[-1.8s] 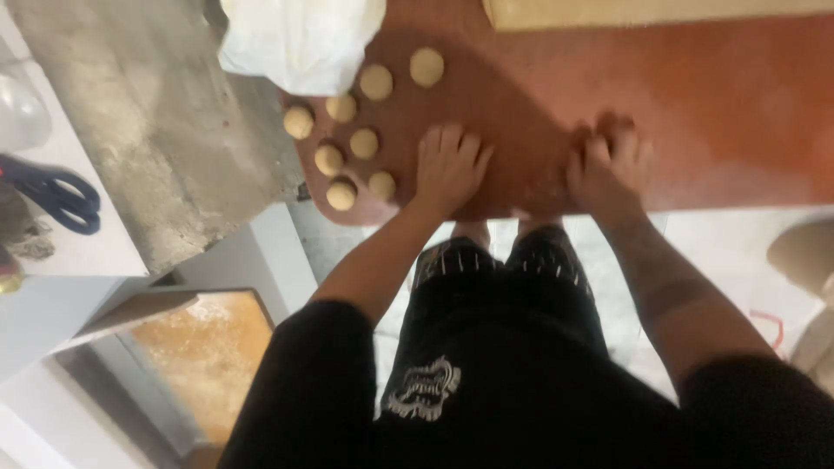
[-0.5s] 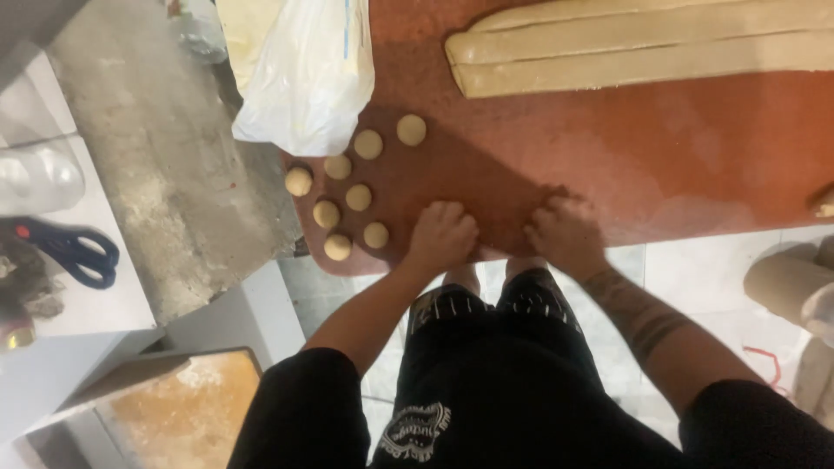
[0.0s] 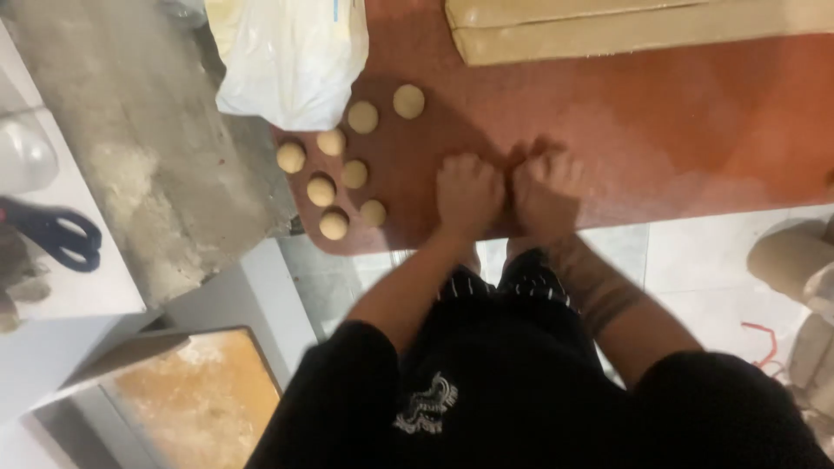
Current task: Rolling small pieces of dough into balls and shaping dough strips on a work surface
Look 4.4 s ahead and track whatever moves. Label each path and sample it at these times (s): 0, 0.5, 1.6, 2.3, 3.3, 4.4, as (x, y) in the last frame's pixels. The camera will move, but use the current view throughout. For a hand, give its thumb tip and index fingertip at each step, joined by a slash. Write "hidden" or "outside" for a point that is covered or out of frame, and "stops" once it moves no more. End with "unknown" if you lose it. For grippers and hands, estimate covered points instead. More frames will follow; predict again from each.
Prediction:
left hand: (499, 174)/(486, 176) (470, 195)/(462, 200) (470, 169)/(458, 174) (465, 167)/(451, 170) (473, 165)/(454, 167) (477, 161)/(461, 164)
right hand: (523, 165)/(542, 158) (539, 214)/(539, 204) (549, 174)/(569, 169) (539, 184)/(565, 177) (541, 196)/(561, 178) (521, 177)/(546, 159)

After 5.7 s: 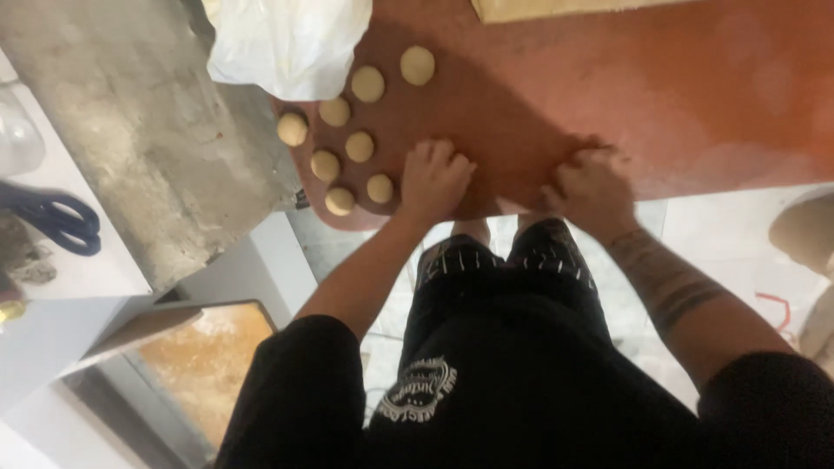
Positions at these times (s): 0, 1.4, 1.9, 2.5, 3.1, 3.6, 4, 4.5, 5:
left hand: (473, 162)/(456, 168) (467, 146)/(448, 146) (496, 157)/(484, 152) (493, 148)/(472, 146) (473, 145)/(457, 150) (494, 169)/(479, 173) (476, 170)/(459, 179) (470, 148)/(458, 153) (456, 145)/(439, 130)
right hand: (544, 186)/(565, 178) (545, 159)/(580, 159) (504, 167)/(522, 148) (532, 145)/(543, 150) (555, 142)/(570, 140) (521, 175)/(533, 167) (538, 194)/(555, 191) (542, 158)/(566, 152) (626, 127)/(637, 114)

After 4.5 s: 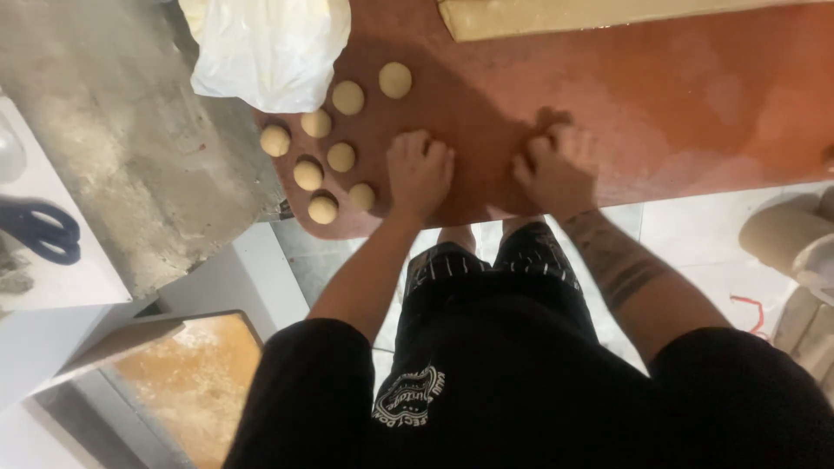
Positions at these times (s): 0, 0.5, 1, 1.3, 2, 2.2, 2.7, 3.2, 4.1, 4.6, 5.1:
round dough ball: hidden (430, 172) (435, 188) (404, 143) (389, 123) (377, 127) stops
round dough ball: hidden (561, 174) (559, 188) (459, 131) (413, 117) stops
small dough piece: hidden outside outside outside outside outside outside (559, 162) hidden hidden hidden
left hand: (449, 150)/(437, 155) (435, 147)/(419, 132) (439, 207)/(427, 182) (398, 151)/(384, 135) (376, 125)/(368, 116) (381, 132)/(365, 110) (462, 216)/(454, 204) (415, 281)/(410, 269) (330, 290)/(330, 280) (328, 303)/(332, 295) (335, 283)/(334, 275)
right hand: (518, 160)/(540, 155) (593, 130)/(603, 119) (557, 200)/(573, 198) (455, 151)/(451, 115) (423, 130)/(431, 96) (574, 125)/(584, 101) outside (555, 179)/(565, 153) (477, 186)/(507, 177) (501, 123)/(521, 139) (440, 199)/(465, 183)

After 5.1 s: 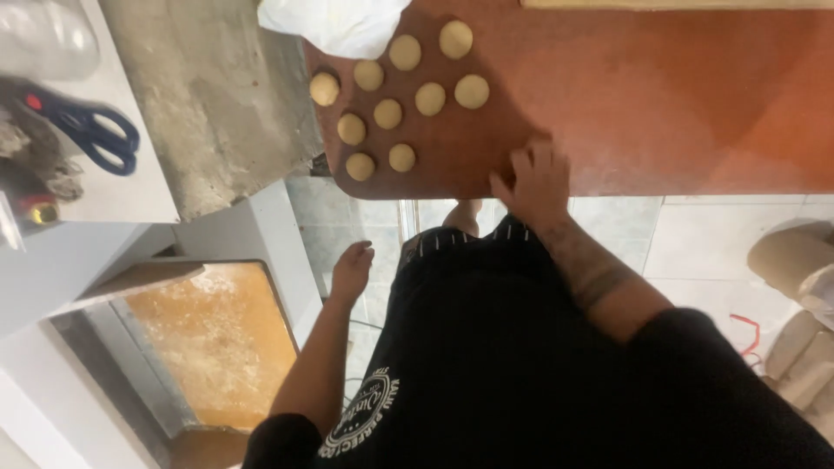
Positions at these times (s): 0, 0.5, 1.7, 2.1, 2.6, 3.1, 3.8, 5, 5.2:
left hand: (369, 250)/(367, 243) (366, 276)/(364, 269) (366, 268)/(369, 260) (367, 267)/(370, 260) (369, 269)/(367, 262) (363, 263)/(362, 258) (361, 266)/(360, 260) (357, 261)/(361, 254) (365, 261)/(366, 254)
right hand: (489, 175)/(516, 162) (542, 134)/(567, 133) (517, 143)/(539, 124) (503, 166)/(524, 156) (537, 149)/(569, 135) (495, 157)/(521, 142) (515, 174)/(538, 167) (516, 116)/(544, 117) (538, 156)/(568, 146)

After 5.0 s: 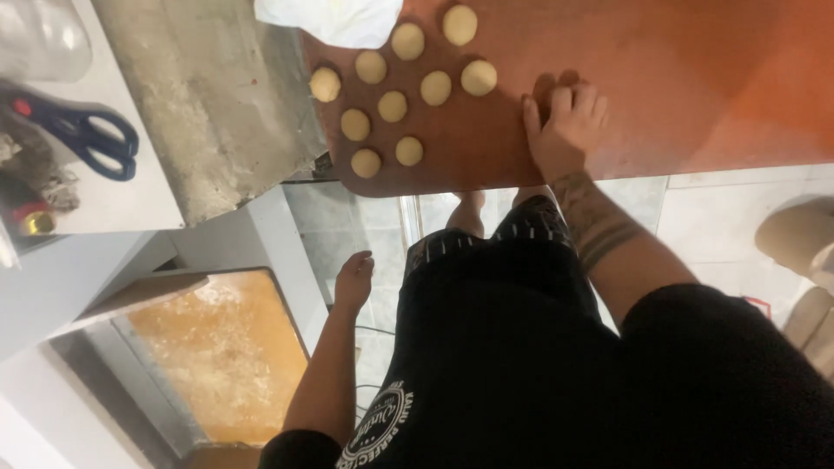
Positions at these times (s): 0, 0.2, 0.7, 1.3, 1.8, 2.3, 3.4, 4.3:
left hand: (368, 261)/(370, 254) (375, 260)/(375, 254) (367, 272)/(368, 269) (362, 275)/(363, 266) (363, 278)/(366, 268) (360, 287)/(359, 277) (370, 287)/(370, 279) (374, 280)/(377, 273)
right hand: (527, 98)/(557, 97) (551, 139)/(582, 126) (518, 127)/(553, 110) (522, 111)/(539, 110) (529, 146)/(542, 146) (522, 134)/(538, 109) (542, 159)/(562, 155) (551, 116)/(581, 102)

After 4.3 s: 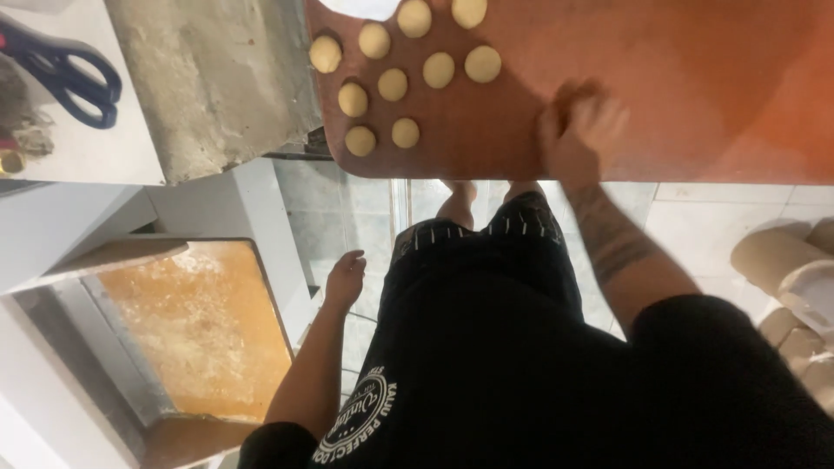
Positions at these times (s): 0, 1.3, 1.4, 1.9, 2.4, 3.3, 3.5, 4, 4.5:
small dough piece: hidden hidden hidden hidden hidden hidden hidden (655, 135) (629, 143)
left hand: (360, 260)/(363, 254) (353, 259)/(353, 251) (353, 257)/(353, 250) (349, 254)/(350, 248) (347, 250)/(349, 243) (349, 247)/(357, 239) (351, 247)/(357, 241) (351, 242)/(356, 234) (354, 242)/(354, 234)
right hand: (553, 109)/(584, 98) (621, 101)/(656, 93) (592, 103)/(614, 96) (607, 126)/(635, 122) (593, 108)/(615, 104) (608, 99)/(633, 86) (603, 132)/(621, 130) (729, 106)/(725, 88) (617, 161)/(641, 126)

